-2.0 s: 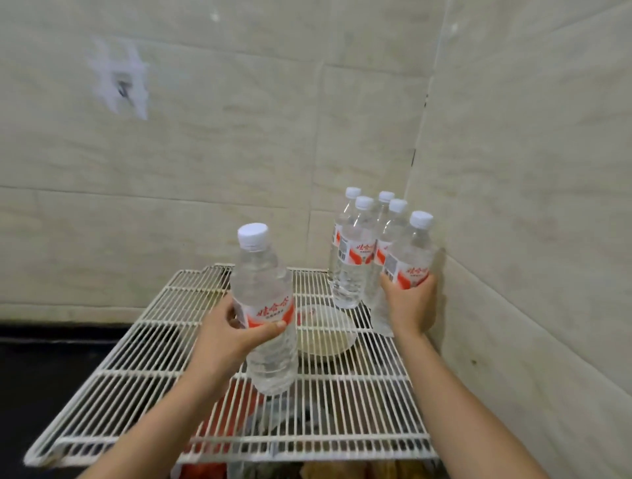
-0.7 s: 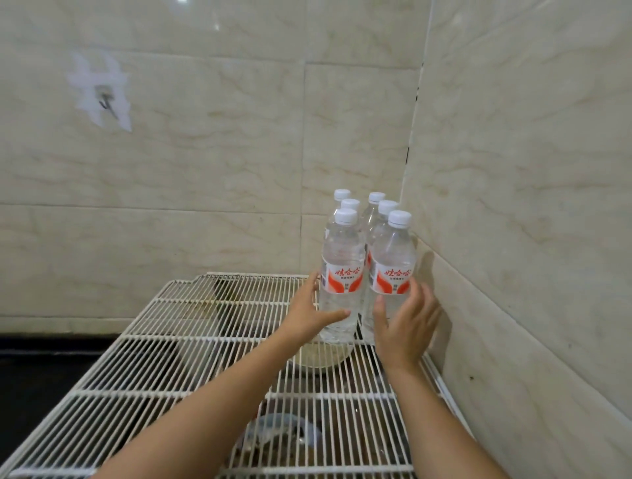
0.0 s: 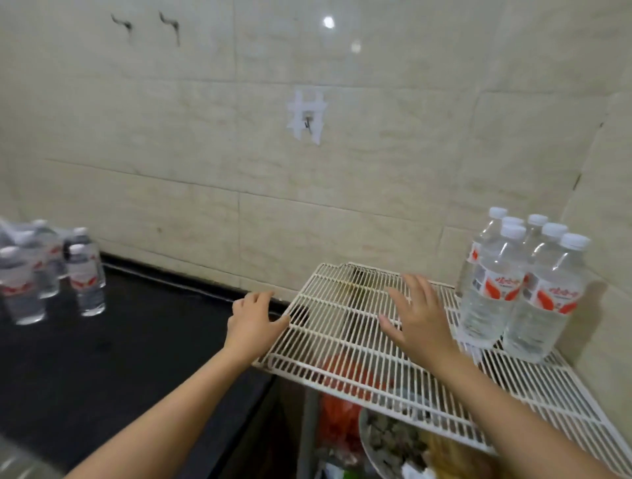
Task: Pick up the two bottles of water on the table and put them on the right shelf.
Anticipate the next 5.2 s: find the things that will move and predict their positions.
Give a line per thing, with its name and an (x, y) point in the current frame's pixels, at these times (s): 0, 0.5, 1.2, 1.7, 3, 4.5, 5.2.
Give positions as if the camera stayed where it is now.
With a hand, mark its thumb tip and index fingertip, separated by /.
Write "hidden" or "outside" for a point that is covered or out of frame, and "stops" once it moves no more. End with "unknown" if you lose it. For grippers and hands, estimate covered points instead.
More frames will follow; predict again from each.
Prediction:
left hand: (288, 309)/(272, 285) outside outside outside outside outside outside
right hand: (381, 305)/(391, 290) (28, 380)/(71, 366) outside outside outside outside outside

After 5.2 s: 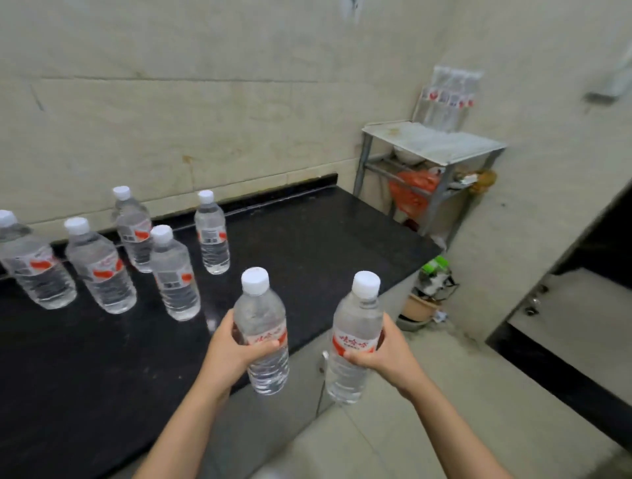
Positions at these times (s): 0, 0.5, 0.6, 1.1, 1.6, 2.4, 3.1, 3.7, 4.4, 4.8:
clear water bottle with red label: (354, 339) (583, 310) (621, 280) outside outside (530, 100) (432, 98) (419, 92) stops
clear water bottle with red label: (262, 333) (453, 296) (478, 270) (532, 207) (556, 165) (489, 93) (422, 92) (418, 90) (408, 94) (409, 95)
left hand: (280, 352)/(264, 310) (474, 314)/(448, 277) (496, 287)/(475, 256) (550, 214)/(526, 198) (573, 176)/(543, 159) (504, 100)/(470, 96) (428, 97)/(413, 91) (424, 94)/(409, 87) (412, 98)/(401, 90) (409, 105)/(390, 97)
right hand: (342, 361)/(351, 319) (558, 319)/(569, 288) (607, 288)/(596, 261) (617, 218)/(625, 195) (621, 177)/(621, 158) (530, 110)/(510, 101) (433, 107)/(419, 100) (411, 109)/(419, 96) (410, 108)/(418, 104) (415, 114)/(419, 109)

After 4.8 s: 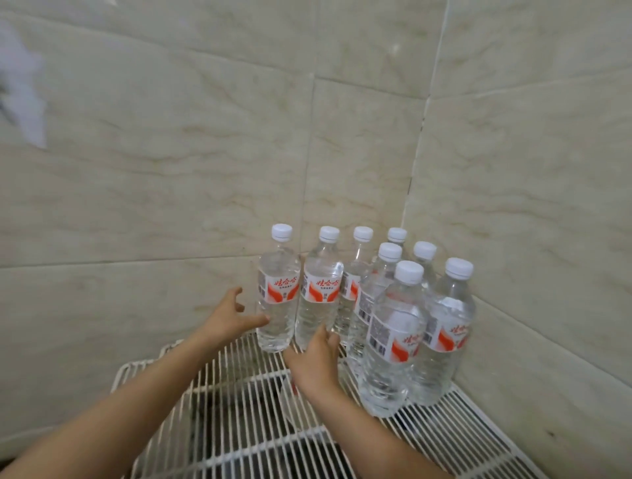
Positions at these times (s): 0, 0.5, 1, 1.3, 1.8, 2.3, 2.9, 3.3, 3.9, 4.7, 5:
left hand: (272, 317)/(242, 285) outside unknown
right hand: (282, 344)/(319, 318) outside unknown

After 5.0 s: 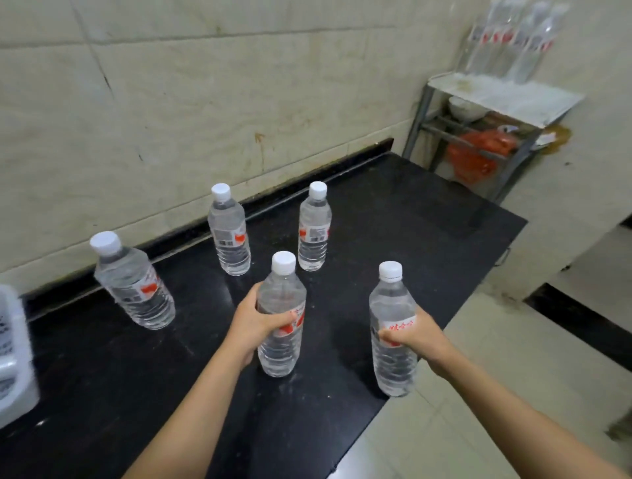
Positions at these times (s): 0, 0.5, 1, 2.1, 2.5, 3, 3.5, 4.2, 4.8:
clear water bottle with red label: (393, 330) outside outside (565, 47) (514, 42) (518, 40) (525, 36) (538, 36) hidden
clear water bottle with red label: (280, 315) (550, 251) outside (565, 30) (552, 24) (531, 40) (525, 38) (526, 38) hidden
left hand: (298, 317)/(283, 284) (569, 256)/(537, 221) outside (567, 34)/(529, 27) (552, 26)/(518, 21) (525, 40)/(505, 35) (517, 40)/(499, 32) (486, 80)/(468, 67) (613, 212)/(612, 212)
right hand: (375, 332)/(382, 306) outside outside (562, 38)/(564, 32) (509, 41)/(511, 27) (513, 37)/(515, 24) (517, 48)/(527, 29) (514, 55)/(503, 44) (554, 144)/(534, 120)

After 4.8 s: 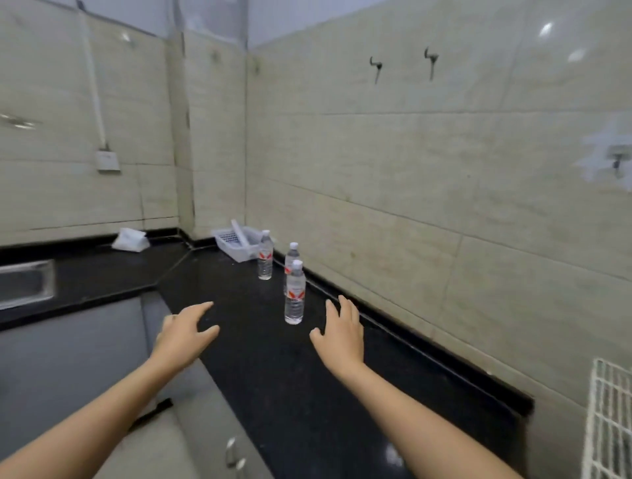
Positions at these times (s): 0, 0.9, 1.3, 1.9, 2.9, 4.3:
clear water bottle with red label: (265, 256) (265, 256) (265, 256) (265, 256) (265, 256) (225, 253)
clear water bottle with red label: (291, 263) (291, 263) (291, 263) (291, 263) (289, 265) (216, 259)
left hand: (216, 326)/(209, 301) (46, 328)/(38, 316) (68, 288)/(63, 281) (148, 248)/(152, 243) (253, 257)/(256, 246) (215, 256)/(233, 252)
right hand: (317, 323)/(330, 293) (189, 313)/(201, 302) (179, 286)/(188, 282) (218, 272)/(230, 271) (279, 273)/(304, 272) (218, 266)/(227, 268)

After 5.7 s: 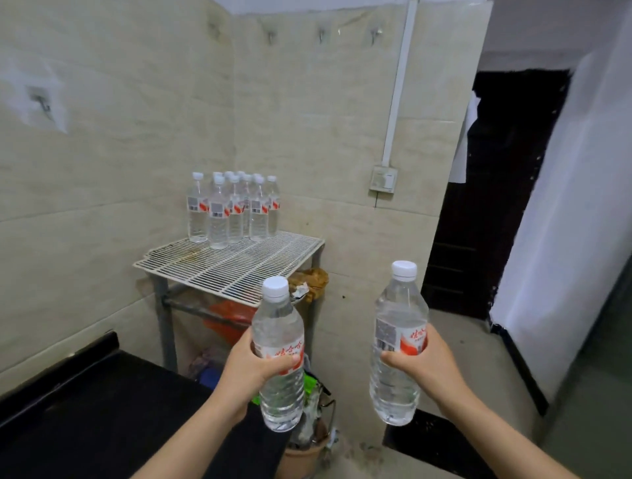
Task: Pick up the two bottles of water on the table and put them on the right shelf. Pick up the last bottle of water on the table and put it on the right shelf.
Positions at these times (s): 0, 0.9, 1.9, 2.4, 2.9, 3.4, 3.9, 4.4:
clear water bottle with red label: (278, 354) (289, 203) (248, 202) (255, 207) (260, 209) hidden hidden hidden
clear water bottle with red label: (399, 344) (340, 216) (254, 210) (260, 208) (271, 206) hidden hidden hidden
left hand: (302, 364)/(287, 326) (293, 208)/(269, 203) (250, 209)/(235, 202) (255, 218)/(228, 207) (238, 255)/(220, 257) (325, 448)/outside unknown
right hand: (379, 359)/(392, 328) (329, 225)/(336, 212) (243, 221)/(248, 215) (252, 222)/(259, 212) (260, 244)/(250, 239) (284, 362)/(254, 362) outside outside

